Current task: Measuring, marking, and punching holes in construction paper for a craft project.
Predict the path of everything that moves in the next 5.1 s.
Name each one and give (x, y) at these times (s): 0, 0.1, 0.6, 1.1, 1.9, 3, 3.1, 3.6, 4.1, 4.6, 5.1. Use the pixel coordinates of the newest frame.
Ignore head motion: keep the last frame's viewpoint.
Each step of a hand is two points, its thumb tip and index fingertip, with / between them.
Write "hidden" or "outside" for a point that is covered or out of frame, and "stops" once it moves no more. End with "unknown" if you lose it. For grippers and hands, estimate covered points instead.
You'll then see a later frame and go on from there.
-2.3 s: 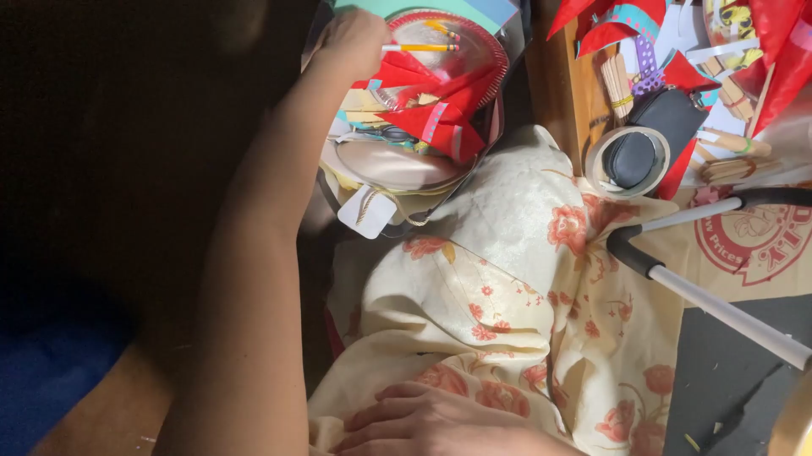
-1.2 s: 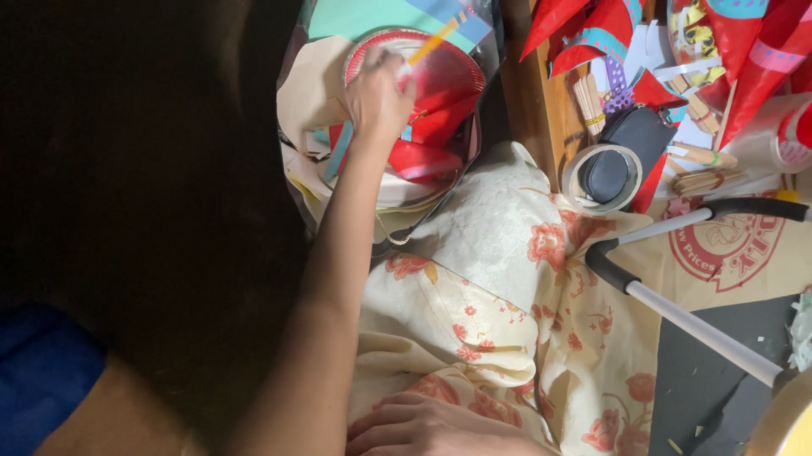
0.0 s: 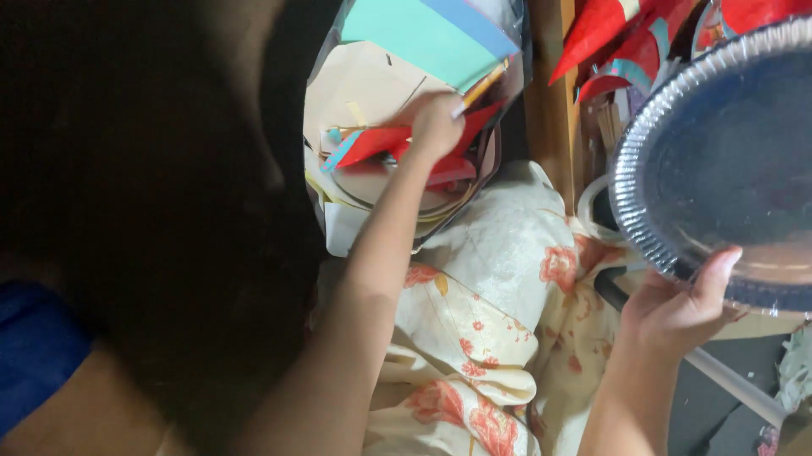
yellow pencil: (482, 86) (476, 116) (393, 77) (489, 108) (486, 133) (449, 57) (430, 51) (402, 72) (531, 134) (760, 277) (765, 276)
silver paper plate: (749, 165) (738, 164) (733, 155) (730, 170) (717, 175) (733, 176) (741, 172) (762, 177) (735, 197) (705, 154) (741, 191)
metal hole punch: hidden hidden hidden hidden hidden (469, 104) (425, 89) (411, 124) (599, 160) (658, 215) (701, 255)
teal paper strip with punched holes: hidden hidden hidden hidden hidden hidden (425, 84) (513, 152) (606, 224) (705, 301) (748, 239)
red paper cone with blue stripe: (368, 144) (368, 144) (380, 98) (343, 149) stops
red paper cone with blue and pink stripes: (454, 149) (450, 155) (340, 142) (391, 156) stops
left hand: (458, 118)/(462, 110) (457, 150)/(460, 112) (362, 118)/(359, 104) (461, 134)/(472, 123) (467, 151)/(461, 147) (452, 107)/(445, 84) (437, 104)/(428, 101) (411, 107)/(406, 84) (567, 148)/(570, 129) (702, 233)/(727, 210) (745, 295)/(712, 290)
right hand: (731, 253)/(739, 234) (724, 250)/(751, 222) (739, 238)/(735, 213) (745, 240)/(759, 208) (737, 245)/(733, 212) (752, 269)/(733, 236) (760, 273)/(743, 263) (787, 295)/(769, 231) (739, 279)/(709, 229) (666, 250)/(667, 229) (699, 259)/(680, 227)

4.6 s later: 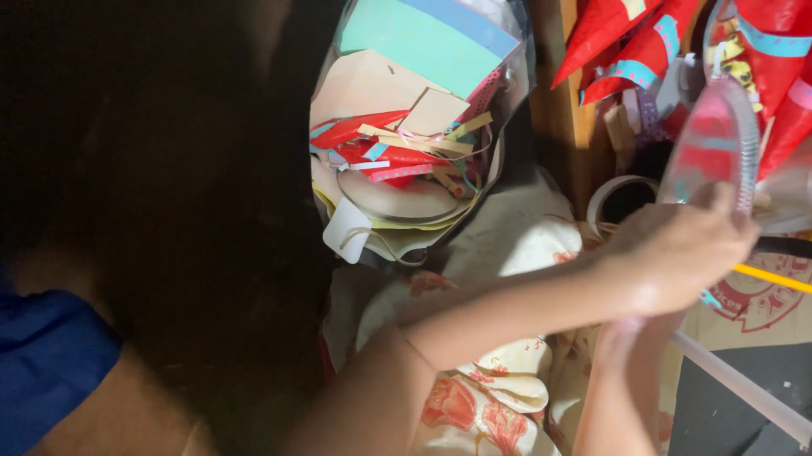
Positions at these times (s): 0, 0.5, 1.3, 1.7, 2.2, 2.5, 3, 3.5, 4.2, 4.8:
yellow pencil: (768, 276) (774, 274) (673, 268) (669, 271) (669, 279) (667, 280) (672, 283) stops
silver paper plate: (717, 152) (750, 190) (744, 192) (738, 194) (728, 203) (729, 204) (741, 209) (741, 206) (738, 203) (744, 207)
metal hole punch: (668, 208) (709, 251) (693, 244) (686, 245) (687, 252) (684, 255) (693, 257) stops
teal paper strip with punched holes: (710, 299) (758, 236) (661, 262) (655, 265) (654, 272) (650, 274) (656, 278) stops
pack of construction paper: (431, 41) (431, 41) (431, 41) (471, 64) (405, 203) (407, 210) (463, 150) (439, 248) stops
stack of pink and teal paper scraps: hidden hidden hidden (399, 103) (399, 103) (399, 103) (443, 89) (402, 159) (407, 159) (405, 185)
beige printed card: hidden hidden hidden hidden (472, 82) (472, 82) (472, 82) (472, 82) (454, 96) (451, 167)
left hand: (711, 231)/(737, 207) (752, 293)/(718, 287) (375, 71)/(339, 21) (368, 92)/(378, 88) (361, 213)/(365, 211) (364, 262)/(382, 204) (422, 95)/(409, 83) (422, 203)/(412, 171) (412, 125)/(390, 91) (390, 159)/(401, 155)
right hand: (673, 248)/(675, 226) (706, 256)/(689, 224) (728, 259)/(700, 220) (721, 259)/(692, 225) (718, 271)/(683, 226) (715, 271)/(685, 235) (719, 275)/(693, 238) stops

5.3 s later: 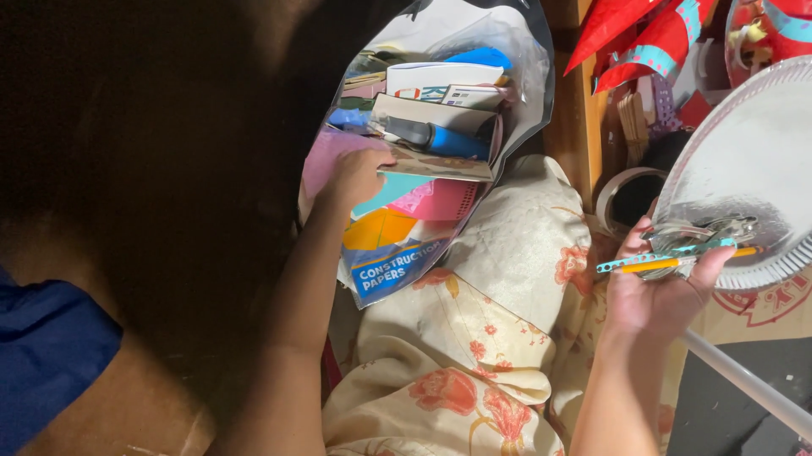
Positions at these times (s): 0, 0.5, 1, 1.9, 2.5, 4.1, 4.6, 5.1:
yellow pencil: (680, 261) (677, 259) (675, 252) (674, 255) (678, 253) (679, 247) (674, 244) (660, 237)
silver paper plate: (751, 175) (747, 171) (748, 162) (735, 165) (737, 161) (739, 157) (731, 156) (711, 144)
metal hole punch: (700, 234) (698, 231) (696, 225) (696, 228) (698, 223) (704, 219) (696, 215) (683, 207)
teal paper strip with punched holes: (664, 256) (662, 252) (660, 245) (659, 249) (662, 247) (663, 241) (658, 238) (646, 231)
pack of construction paper: (393, 253) (393, 253) (411, 135) (438, 35) stops
red paper cone with blue stripe: hidden hidden hidden (357, 97) (350, 78) stops
red paper cone with blue and pink stripes: (397, 156) (397, 156) (397, 156) (397, 156) (407, 95) (388, 104) stops
stack of pink and teal paper scraps: (400, 187) (397, 173) (398, 80) hidden hidden hidden hidden hidden
beige printed card: (435, 165) (439, 156) (444, 52) hidden hidden hidden hidden hidden
left hand: (378, 178)/(393, 161) (390, 175)/(394, 142) (404, 230)/(421, 191) (413, 114)/(401, 65) (398, 119)/(397, 124) (355, 138)/(359, 122) (350, 100)/(357, 109) (406, 144)/(402, 141)
right hand: (731, 249)/(707, 215) (729, 248)/(706, 209) (725, 237)/(700, 209) (722, 240)/(698, 205) (727, 240)/(710, 204) (728, 232)/(704, 197) (722, 227)/(701, 194) (706, 221)/(689, 191)

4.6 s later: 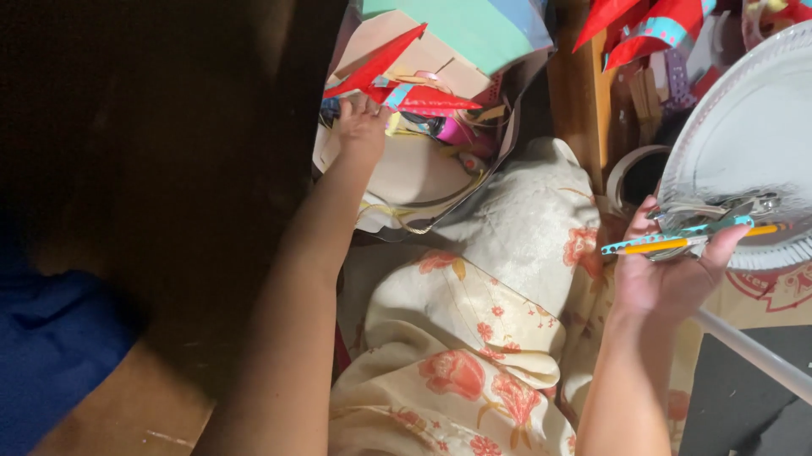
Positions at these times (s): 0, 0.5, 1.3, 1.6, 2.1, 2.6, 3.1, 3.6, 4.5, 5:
yellow pencil: (691, 241) (675, 230) (691, 243) (692, 242) (695, 257) (705, 268) (732, 274) (763, 311) hidden outside
silver paper plate: (755, 149) (732, 135) (735, 152) (734, 152) (721, 178) (736, 187) (809, 175) outside hidden outside
metal hole punch: (716, 212) (701, 201) (716, 210) (717, 209) (712, 231) (720, 242) (756, 246) (756, 274) hidden outside
teal paper strip with punched holes: (675, 234) (662, 228) (678, 241) (681, 242) (686, 256) (690, 264) (706, 267) (686, 296) outside outside
white glue bottle with orange cap: hidden hidden hidden hidden hidden (489, 98) (455, 101) (459, 103) outside outside
left hand: (354, 91)/(362, 100) (410, 136)/(407, 133) (464, 149)/(468, 131) (447, 140)/(457, 122) (472, 126)/(474, 105) (488, 83)/(481, 65) (480, 54)/(451, 45) (460, 23)/(480, 39) outside outside
right hand: (744, 223)/(721, 190) (728, 217)/(707, 186) (748, 232)/(726, 193) (748, 232)/(728, 196) (754, 245)/(734, 205) (763, 258)/(744, 214) (782, 263)/(751, 227) (765, 283)/(728, 256) outside outside

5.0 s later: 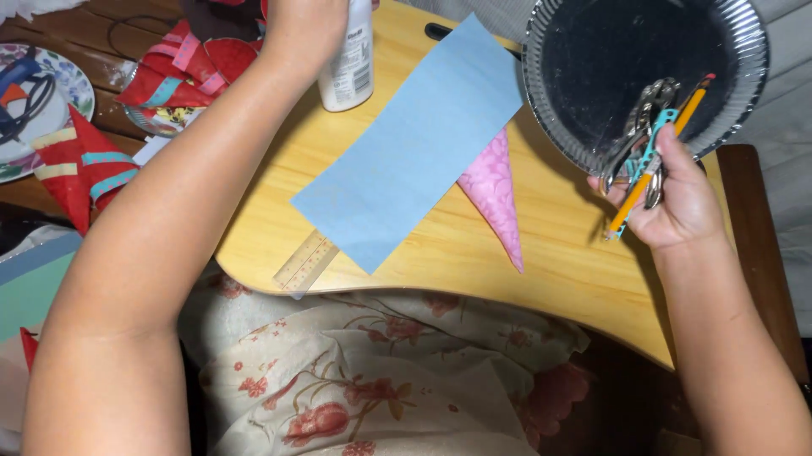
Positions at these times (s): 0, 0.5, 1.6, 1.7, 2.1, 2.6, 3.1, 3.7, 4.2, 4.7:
yellow pencil: (660, 155) (638, 176) (648, 152) stops
silver paper plate: (644, 70) (589, 122) (599, 110) stops
metal hole punch: (638, 137) (626, 156) (576, 180) stops
teal paper strip with punched holes: (642, 165) (632, 195) (678, 205) (697, 205) (730, 174) (662, 255) (533, 278) (467, 250) hidden hidden
white glue bottle with orange cap: (346, 53) (343, 56) (350, 32) stops
left hand: outside/(317, 14) (374, 33)/(361, 9) (347, 37)/(338, 9) (345, 30)/(327, 11) (458, 134)/(469, 99) (667, 235)/(672, 238) (607, 217)/(636, 200) (595, 156)/(584, 139) outside (36, 310)/(31, 335)
right hand: (665, 128)/(640, 121) (631, 152)/(621, 158) (713, 218)/(691, 176) (733, 213)/(720, 171) (736, 209)/(749, 179) (710, 244)/(735, 215) (609, 278)/(630, 254) (626, 244)/(645, 231) unknown

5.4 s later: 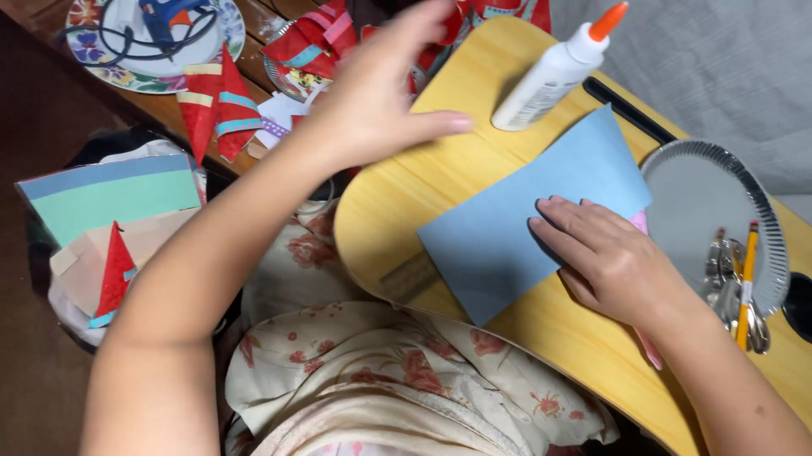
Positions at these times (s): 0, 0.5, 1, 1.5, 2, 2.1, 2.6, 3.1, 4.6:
light blue paper sheet: (533, 215) (742, 163) outside outside (804, 260) (790, 272) (683, 175) (621, 200) (544, 232)
clear ruler: (409, 276) (409, 276) (409, 276) (527, 207) (520, 218) (531, 214) (590, 244) (602, 133) (602, 133)
pink patterned paper cone: (647, 336) (647, 336) (647, 336) (647, 336) (647, 336) (647, 336) (647, 336) (647, 336) outside
left hand: (456, 127)/(437, 8) (549, 89)/(557, 35) (495, 168)/(496, 137) (391, 320)/(448, 254) (393, 295)/(441, 243) (402, 297)/(456, 248) (581, 450)/(592, 299) (555, 315)/(555, 278) (490, 296)/(504, 248)
right hand: (567, 263)/(539, 219) outside outside outside outside outside (689, 244)/(740, 196) (631, 263)/(677, 215) outside

